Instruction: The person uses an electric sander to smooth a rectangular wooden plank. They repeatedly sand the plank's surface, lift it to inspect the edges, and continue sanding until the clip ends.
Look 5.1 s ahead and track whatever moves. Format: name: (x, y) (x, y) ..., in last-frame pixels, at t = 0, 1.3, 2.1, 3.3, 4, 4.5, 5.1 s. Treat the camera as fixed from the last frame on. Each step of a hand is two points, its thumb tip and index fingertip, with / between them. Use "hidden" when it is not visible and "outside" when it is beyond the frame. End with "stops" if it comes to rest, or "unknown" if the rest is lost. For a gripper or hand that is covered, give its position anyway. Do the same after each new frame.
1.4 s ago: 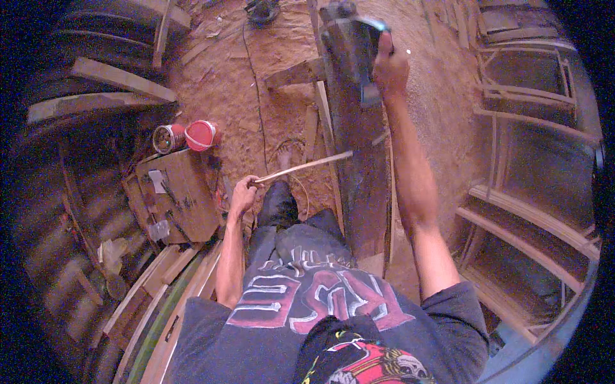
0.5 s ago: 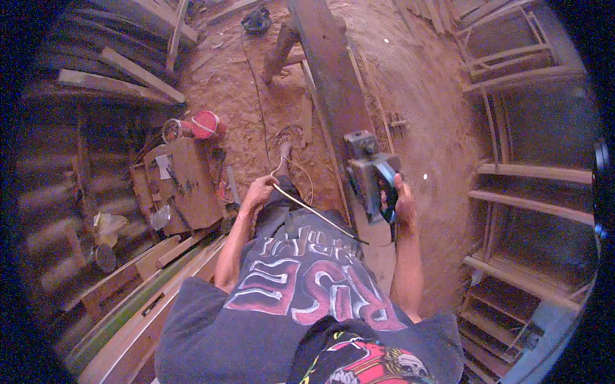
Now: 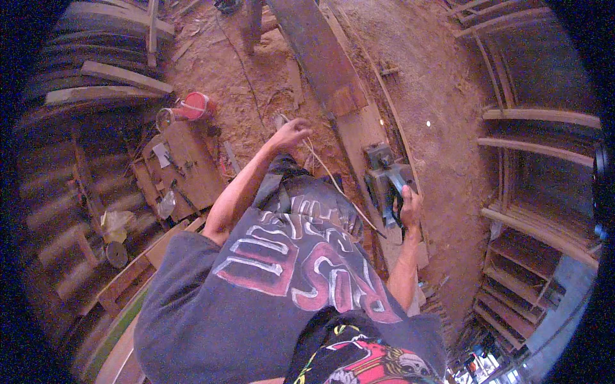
electric sander with blue handle: (387, 185) (377, 202) (374, 203) (365, 201) (362, 202) (363, 200) (361, 197)
dark rectangular wooden plank: (322, 53) (276, 45) (256, 52) outside outside outside outside
white power cord: (338, 187) (295, 157) stops
left hand: (311, 131)/(309, 124) (273, 121)/(257, 104) (280, 126)/(274, 130) (190, 24)/(283, 12) (197, 7)/outside (197, 0)/outside (160, 14)/outside
right hand: (405, 185)/(396, 197) (394, 203)/(387, 213) (391, 209)/(383, 216) (382, 202)/(373, 212) (381, 202)/(371, 209) stops

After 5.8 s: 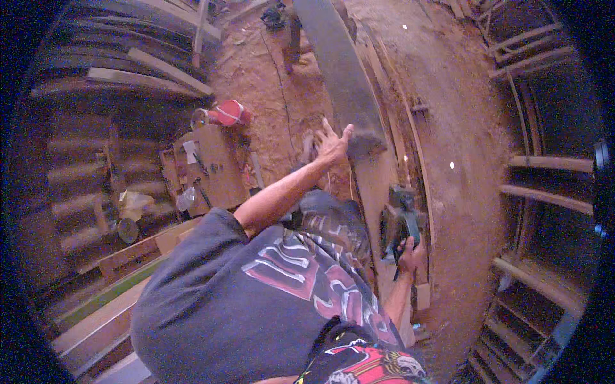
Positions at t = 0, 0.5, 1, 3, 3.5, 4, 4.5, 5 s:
electric sander with blue handle: (402, 223) (402, 225) (407, 206) (367, 41) (397, 191) (379, 74) (378, 76) (386, 143)
dark rectangular wooden plank: (341, 72) (345, 100) stops
white power cord: (329, 180) (329, 180) (345, 194) (346, 191) (340, 192) (347, 190) (341, 200) (367, 228)
left hand: (352, 131)/(321, 123) (355, 163)/(340, 127) (354, 142)/(340, 127) (359, 166)/(353, 158) (352, 151)/(357, 155) (355, 156)/(360, 165) (348, 154)/(358, 155) (366, 218)/(371, 213)
right hand: (410, 237)/(410, 233) (411, 239)/(405, 243) (405, 219)/(412, 219) (377, 27)/(381, 35) (417, 218)/(408, 220) (402, 66)/(401, 78) (396, 74)/(399, 79) (408, 165)/(407, 173)

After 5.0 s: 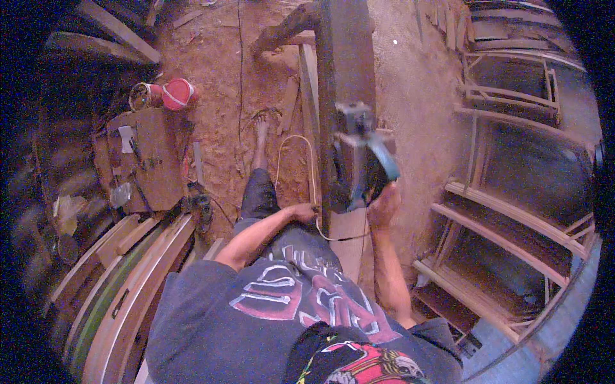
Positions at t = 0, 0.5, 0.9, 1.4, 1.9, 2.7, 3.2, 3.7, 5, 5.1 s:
electric sander with blue handle: (361, 156) (359, 16) (354, 132) (354, 89) (355, 64) (349, 141) (352, 34) (367, 50) (375, 34) (377, 21)
white power cord: (327, 237) (337, 176) (268, 197) (283, 190) (285, 148) (287, 201) (291, 153) (285, 127) (336, 176) (336, 170)
left hand: (317, 216)/(321, 211) (309, 229)/(308, 223) (232, 174)/(227, 175) (246, 181)/(243, 179) (246, 170)/(244, 165) (249, 179)/(246, 172) (246, 168)/(245, 172) (227, 142)/(236, 152) (324, 133)/(318, 122) (324, 135)/(318, 123)
right hand: (383, 185)/(377, 189) outside/(383, 13) (382, 160)/(367, 166) (385, 100)/(374, 108) (382, 29)/(376, 39) (377, 155)/(372, 153) (381, 19)/(377, 36) (392, 26)/(387, 40) (407, 23)/(399, 35) (403, 6)/(408, 14)

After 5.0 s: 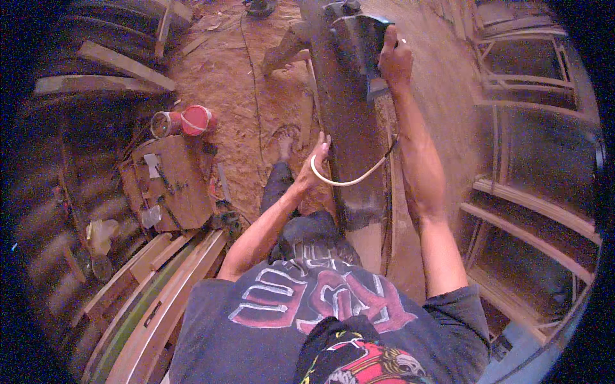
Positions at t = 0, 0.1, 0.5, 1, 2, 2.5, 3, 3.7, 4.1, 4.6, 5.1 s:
electric sander with blue handle: (359, 44) (360, 30) (364, 51) (384, 179) (373, 95) (357, 35) (370, 85) (355, 17) (354, 71) (374, 190) (357, 105)
white power cord: (341, 183) (341, 178) (331, 184) (324, 208) (311, 209) (316, 189) (303, 206) (320, 147) (302, 172) (309, 230) (300, 192)
left hand: (324, 144)/(320, 134) (325, 146)/(320, 135) (313, 141)/(318, 134) (314, 137)/(318, 127) (296, 151)/(301, 144) (281, 164)/(281, 155) (271, 160)/(277, 155) (277, 157)/(278, 148) (254, 162)/(258, 157) (276, 186)/(277, 179) (264, 181)/(265, 172)
right hand: (386, 28)/(384, 40) (380, 12)/(389, 18) (391, 42)/(384, 58) (414, 209)/(397, 213) (409, 99)/(393, 115) (387, 17)/(382, 45) (403, 88)/(390, 99) outside (374, 29)/(369, 33) (398, 217)/(392, 211) (371, 90)/(372, 92)

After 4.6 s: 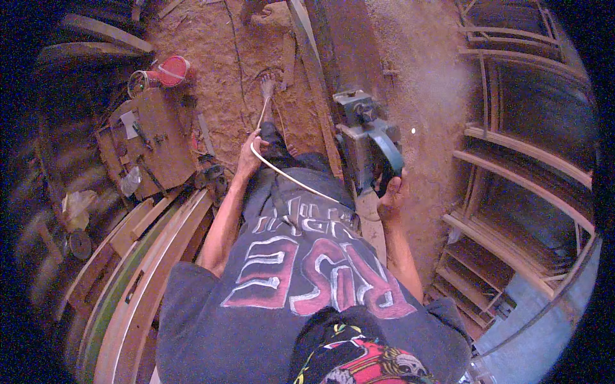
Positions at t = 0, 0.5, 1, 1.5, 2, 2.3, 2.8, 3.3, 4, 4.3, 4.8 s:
electric sander with blue handle: (367, 142) (351, 47) (364, 131) (357, 82) (367, 78) (370, 153) (367, 116) (367, 67) (383, 32) (389, 17) (387, 60)
white power cord: (296, 181) (285, 142) (289, 171) (290, 156) (288, 153) (302, 173) (293, 163) (299, 146) (332, 148) (336, 152) (321, 158)
left hand: (258, 137)/(259, 129) (244, 132)/(246, 122) (254, 133)/(255, 123) (255, 129)/(257, 121) (246, 131)/(252, 129) (273, 126)/(271, 118) (264, 115)/(265, 106) (269, 102)/(276, 103) (324, 99)/(320, 81) (327, 112)/(323, 94) (302, 117)/(299, 102)
right hand: (393, 174)/(386, 165) (369, 33)/(369, 35) (389, 158)/(384, 154) (390, 87)/(383, 86) (394, 80)/(392, 73) (391, 185)/(384, 181) (389, 137)/(386, 130) (396, 81)/(389, 78) (418, 41)/(408, 45) (428, 20)/(417, 21) (417, 79)/(402, 82)

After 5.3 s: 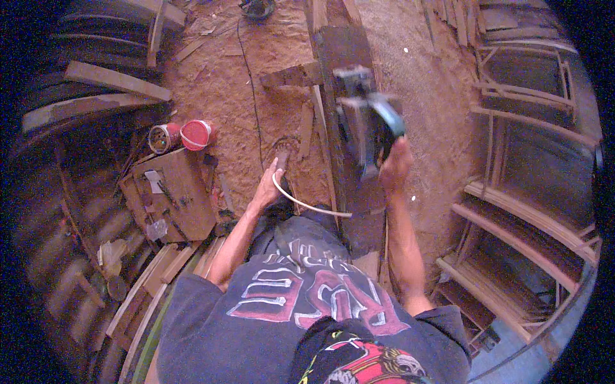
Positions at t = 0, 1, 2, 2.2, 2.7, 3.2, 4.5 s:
electric sander with blue handle: (367, 120) (371, 167) (374, 130) (370, 176) (384, 237) (392, 244) (368, 194)
dark rectangular wooden plank: (354, 154) (354, 154) (354, 154) (354, 154) (354, 154) (312, 94) hidden
white power cord: (306, 205) (303, 222) (313, 224) (306, 238) (331, 245) (344, 234) (344, 234)
left hand: (280, 170)/(274, 158) (278, 179)/(274, 169) (279, 200)/(279, 192) (276, 204)/(279, 196) (299, 209)/(301, 203) (352, 179)/(338, 181) outside
right hand: (397, 139)/(387, 144) (403, 205)/(394, 196) (401, 134)/(391, 143) (393, 188)/(384, 193) (407, 241)/(397, 248) (411, 248)/(408, 261) (395, 181)/(372, 199)

